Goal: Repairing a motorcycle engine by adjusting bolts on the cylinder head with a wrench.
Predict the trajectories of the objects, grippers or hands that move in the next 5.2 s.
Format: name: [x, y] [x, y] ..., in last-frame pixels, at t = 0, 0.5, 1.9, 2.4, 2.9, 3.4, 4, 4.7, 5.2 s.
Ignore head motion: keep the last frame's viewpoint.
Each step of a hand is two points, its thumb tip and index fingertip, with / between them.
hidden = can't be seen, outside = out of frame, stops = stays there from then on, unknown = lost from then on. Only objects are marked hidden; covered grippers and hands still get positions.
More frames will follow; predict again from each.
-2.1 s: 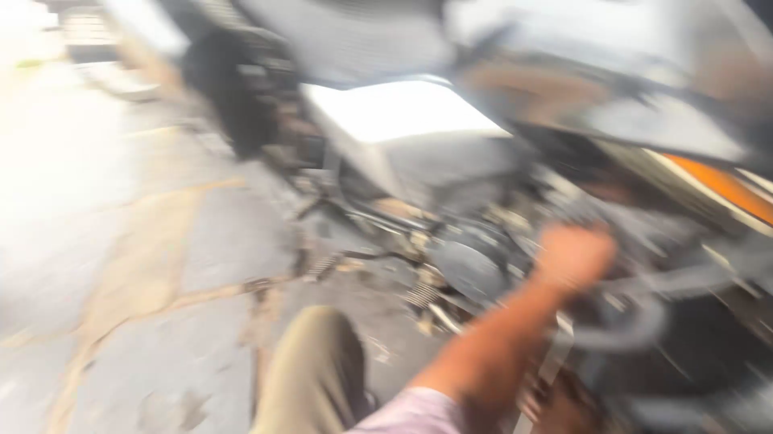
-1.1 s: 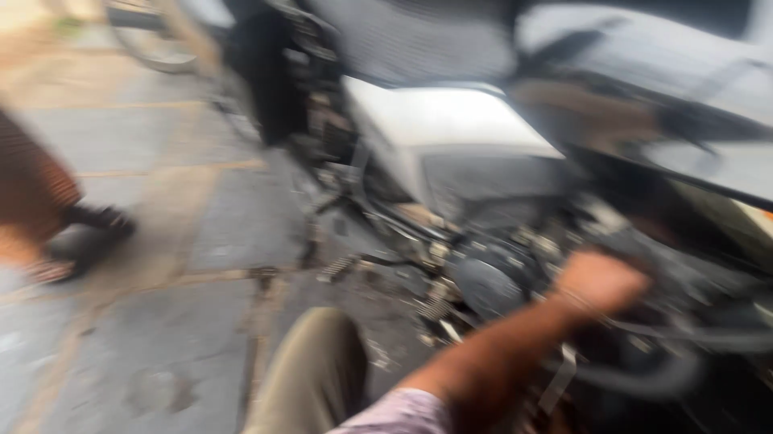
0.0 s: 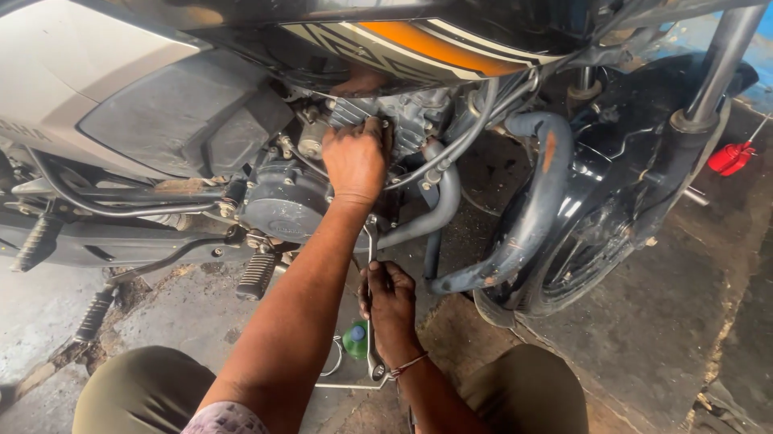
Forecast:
small white spark plug: [384, 125] [382, 125] [377, 120] [376, 119] [379, 124] [376, 118] stops
left hand: [386, 128]/[376, 136] [381, 128]/[375, 134] [378, 126]/[368, 128] [379, 121]/[367, 125] [383, 123]/[371, 127] [373, 123]/[368, 123] [379, 120]/[365, 116] [374, 116]/[362, 114] [376, 125]/[364, 124]

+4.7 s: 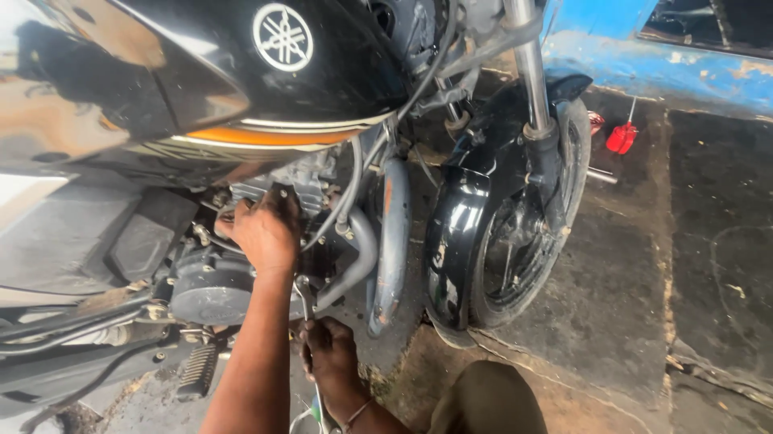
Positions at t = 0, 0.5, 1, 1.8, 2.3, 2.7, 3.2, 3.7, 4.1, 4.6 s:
silver double-ended ring spanner: [313, 359] [317, 353] [319, 346] [314, 347] [317, 347] stops

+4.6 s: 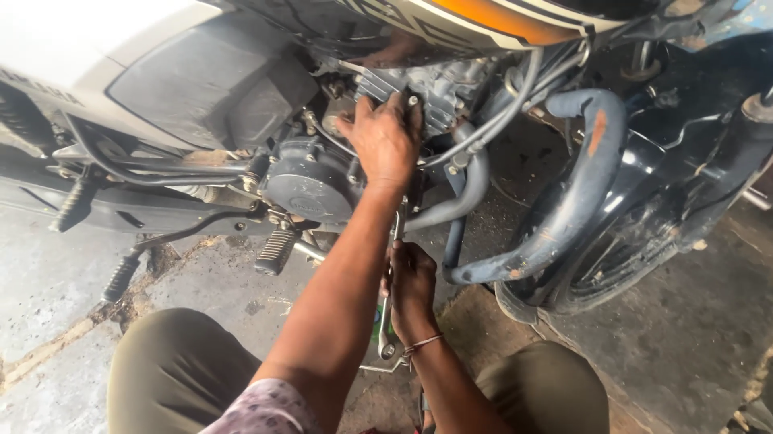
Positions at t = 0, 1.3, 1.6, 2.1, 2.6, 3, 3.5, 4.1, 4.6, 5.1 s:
silver double-ended ring spanner: [391, 278] [385, 285] [386, 281] [386, 281] [393, 276] [392, 276] [398, 266] [392, 274] [397, 264] [401, 261]
small white spark plug: [413, 101] [407, 97] [409, 101] [411, 96] [410, 100] [412, 100] [396, 106] hidden hidden hidden
left hand: [415, 104]/[402, 99] [416, 100]/[396, 104] [415, 101]/[400, 105] [418, 97]/[400, 97] [416, 103]/[400, 100] [416, 103]/[399, 97] [368, 127]/[352, 122] [423, 127]/[407, 131] [417, 124]/[407, 124] [408, 128]/[410, 130]
right hand: [394, 243]/[384, 262] [393, 240]/[384, 257] [393, 240]/[384, 259] [394, 239]/[385, 256] [395, 238]/[385, 254] [395, 238]/[385, 255] [403, 240]/[393, 250] [393, 244]/[385, 256] [399, 235]/[389, 248] [402, 234]/[393, 247]

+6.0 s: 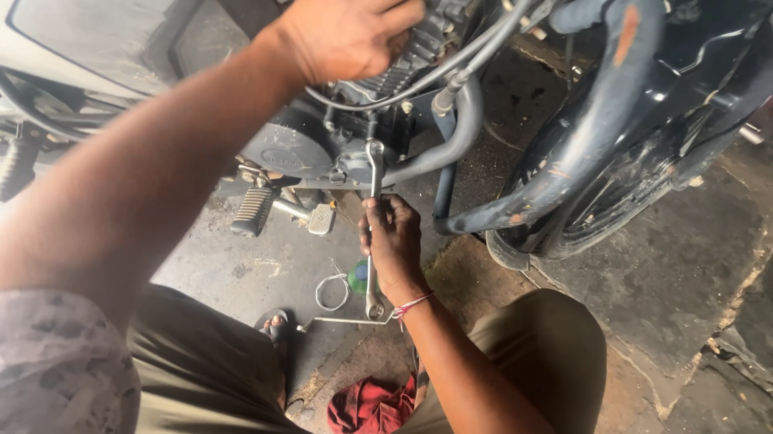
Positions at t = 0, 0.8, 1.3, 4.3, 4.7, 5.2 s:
silver double-ended ring spanner: [373, 229] [371, 238] [368, 242] hidden [375, 263] [376, 258]
small white spark plug: hidden [381, 27] [384, 26] hidden [386, 52] [381, 52]
left hand: [395, 46]/[379, 38] [388, 31]/[374, 27] [395, 25]/[377, 29] [362, 89]/[357, 64] [405, 57]/[390, 57] [388, 60]/[377, 62]

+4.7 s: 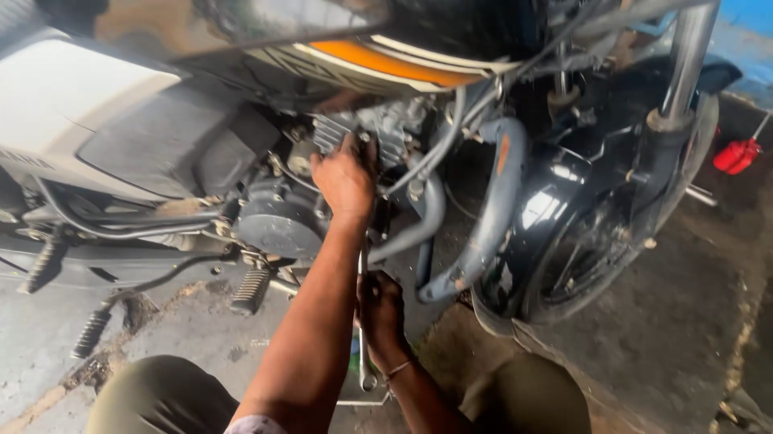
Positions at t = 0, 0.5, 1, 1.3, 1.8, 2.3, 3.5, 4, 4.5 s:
silver double-ended ring spanner: [362, 311] [363, 306] [365, 306] [358, 319] [363, 303] [298, 298] [302, 256] stops
small white spark plug: [364, 137] [360, 137] [363, 140] [367, 140] [373, 135] [373, 135] [387, 118] [390, 117] [394, 117]
left hand: [374, 141]/[363, 142] [361, 144]/[354, 146] [363, 144]/[354, 143] [361, 140]/[345, 141] [344, 157]/[325, 159] [293, 253]/[320, 264] [300, 232]/[319, 246] stops
right hand: [359, 275]/[354, 288] [356, 273]/[353, 284] [359, 273]/[356, 286] [356, 276]/[348, 289] [361, 282]/[353, 287] [304, 234]/[305, 226] [328, 137]/[345, 136] [330, 135]/[345, 133] [337, 132]/[349, 129]

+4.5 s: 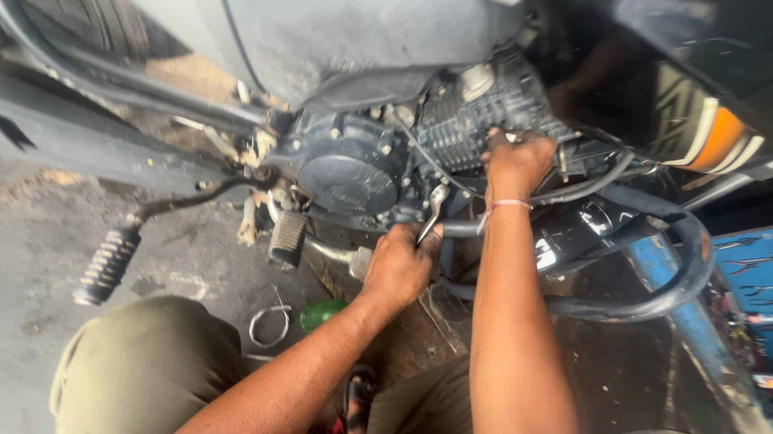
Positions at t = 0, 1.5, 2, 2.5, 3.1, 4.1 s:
silver double-ended ring spanner: [414, 251] hidden hidden hidden [377, 251] [453, 288]
small white spark plug: [510, 137] [441, 130] [426, 147] [422, 147] [447, 127] [440, 134]
left hand: [440, 227]/[432, 248] [481, 156]/[471, 149] [472, 165]/[457, 158] [467, 165]/[452, 153] [487, 152]/[481, 132] [474, 157]/[470, 143]

